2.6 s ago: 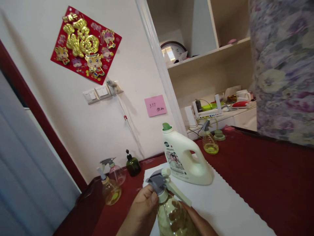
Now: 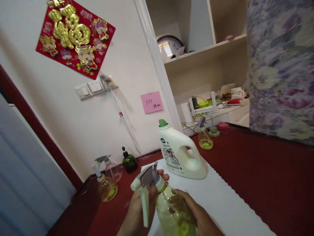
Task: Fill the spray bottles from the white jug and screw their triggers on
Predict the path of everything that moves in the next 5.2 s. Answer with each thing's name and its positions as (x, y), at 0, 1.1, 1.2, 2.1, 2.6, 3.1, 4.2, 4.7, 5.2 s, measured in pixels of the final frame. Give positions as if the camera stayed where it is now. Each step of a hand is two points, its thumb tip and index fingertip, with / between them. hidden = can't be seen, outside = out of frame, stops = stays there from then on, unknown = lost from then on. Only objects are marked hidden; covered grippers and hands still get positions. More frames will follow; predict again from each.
translucent yellow-green spray bottle body: (175, 212) (173, 219) (175, 220) (174, 220) (174, 221) (172, 217) (163, 199) stops
grey and pale green spray trigger with tube: (148, 177) (58, 180) (64, 170) (109, 223) stops
left hand: (153, 183)/(157, 172) (89, 174)/(94, 160) (91, 171)/(93, 159) (101, 226)/(106, 217) (105, 227)/(110, 216) (166, 235)/(158, 188) (165, 204)/(155, 183) (168, 206)/(156, 185) (168, 211)/(158, 186)
right hand: (173, 235)/(167, 190) outside/(170, 195) outside/(171, 196) unknown

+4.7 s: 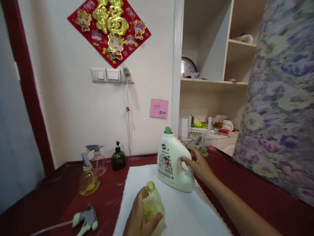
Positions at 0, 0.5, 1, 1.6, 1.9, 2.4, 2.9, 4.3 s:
white jug with green spout: (175, 163) (179, 164) (203, 178) (216, 181) (215, 179) (213, 175) (214, 174) (216, 173)
left hand: (155, 212)/(145, 188) (157, 216)/(147, 189) (158, 216)/(149, 190) stops
right hand: (183, 156)/(187, 148) (180, 149)/(184, 147) (198, 177)/(201, 163) (202, 195)/(201, 177) (198, 191)/(198, 177) (195, 190)/(194, 176) (195, 188)/(195, 176) (198, 189)/(198, 175)

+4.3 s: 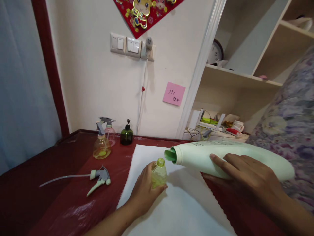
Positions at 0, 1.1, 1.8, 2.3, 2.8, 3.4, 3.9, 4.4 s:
white jug with green spout: (228, 161) (228, 160) (227, 160) (227, 160) (226, 160) (202, 155) (177, 149) (178, 153)
right hand: (212, 169)/(213, 159) (214, 169)/(213, 160) (211, 169)/(211, 159) (211, 169)/(212, 159) (209, 170)/(211, 160) (202, 151)/(210, 143) (188, 139)/(192, 139) (187, 159)/(191, 149)

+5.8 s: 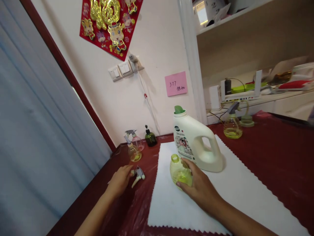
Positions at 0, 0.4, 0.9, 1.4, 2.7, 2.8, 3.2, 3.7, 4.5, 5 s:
grey and pale green spray trigger with tube: (138, 174) (137, 174) (124, 129) (146, 131) (167, 151) (167, 151) (170, 152) (169, 153) (168, 150) (169, 149)
left hand: (133, 172)/(136, 168) (135, 173)/(137, 171) (138, 128)/(137, 125) (157, 132)/(154, 128) (177, 153)/(175, 147) (178, 154)/(174, 146) (180, 157)/(176, 149) (181, 156)/(178, 151) (178, 155)/(175, 151) (180, 156)/(175, 151)

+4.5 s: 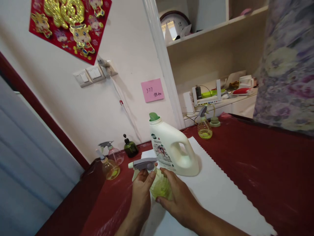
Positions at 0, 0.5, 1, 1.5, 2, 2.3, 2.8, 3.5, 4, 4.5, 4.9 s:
grey and pale green spray trigger with tube: (145, 164) (145, 163) (147, 161) (150, 161) (147, 164) (147, 163) (150, 162) (150, 161) (152, 160) stops
left hand: (154, 169)/(153, 163) (156, 170)/(153, 163) (151, 169)/(153, 161) (145, 171)/(148, 164) (158, 171)/(156, 167) (155, 170)/(158, 167) stops

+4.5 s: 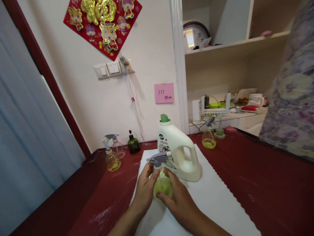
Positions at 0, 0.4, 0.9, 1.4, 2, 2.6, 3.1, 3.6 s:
translucent yellow-green spray bottle body: (162, 186) (162, 186) (163, 185) (164, 188) (164, 189) (161, 177) (217, 153) (226, 150)
grey and pale green spray trigger with tube: (159, 159) (159, 160) (159, 160) (160, 162) (160, 162) (167, 148) (234, 121) (231, 128)
left hand: (159, 167)/(159, 162) (160, 166)/(160, 159) (159, 167)/(161, 165) (160, 170)/(161, 162) (158, 172)/(160, 164) (140, 164)/(144, 168) stops
right hand: (161, 194)/(163, 168) (161, 194)/(163, 169) (161, 194)/(163, 169) (161, 193)/(164, 170) (161, 194)/(164, 172) (158, 183)/(164, 159) (213, 158)/(217, 140) (222, 144)/(226, 139)

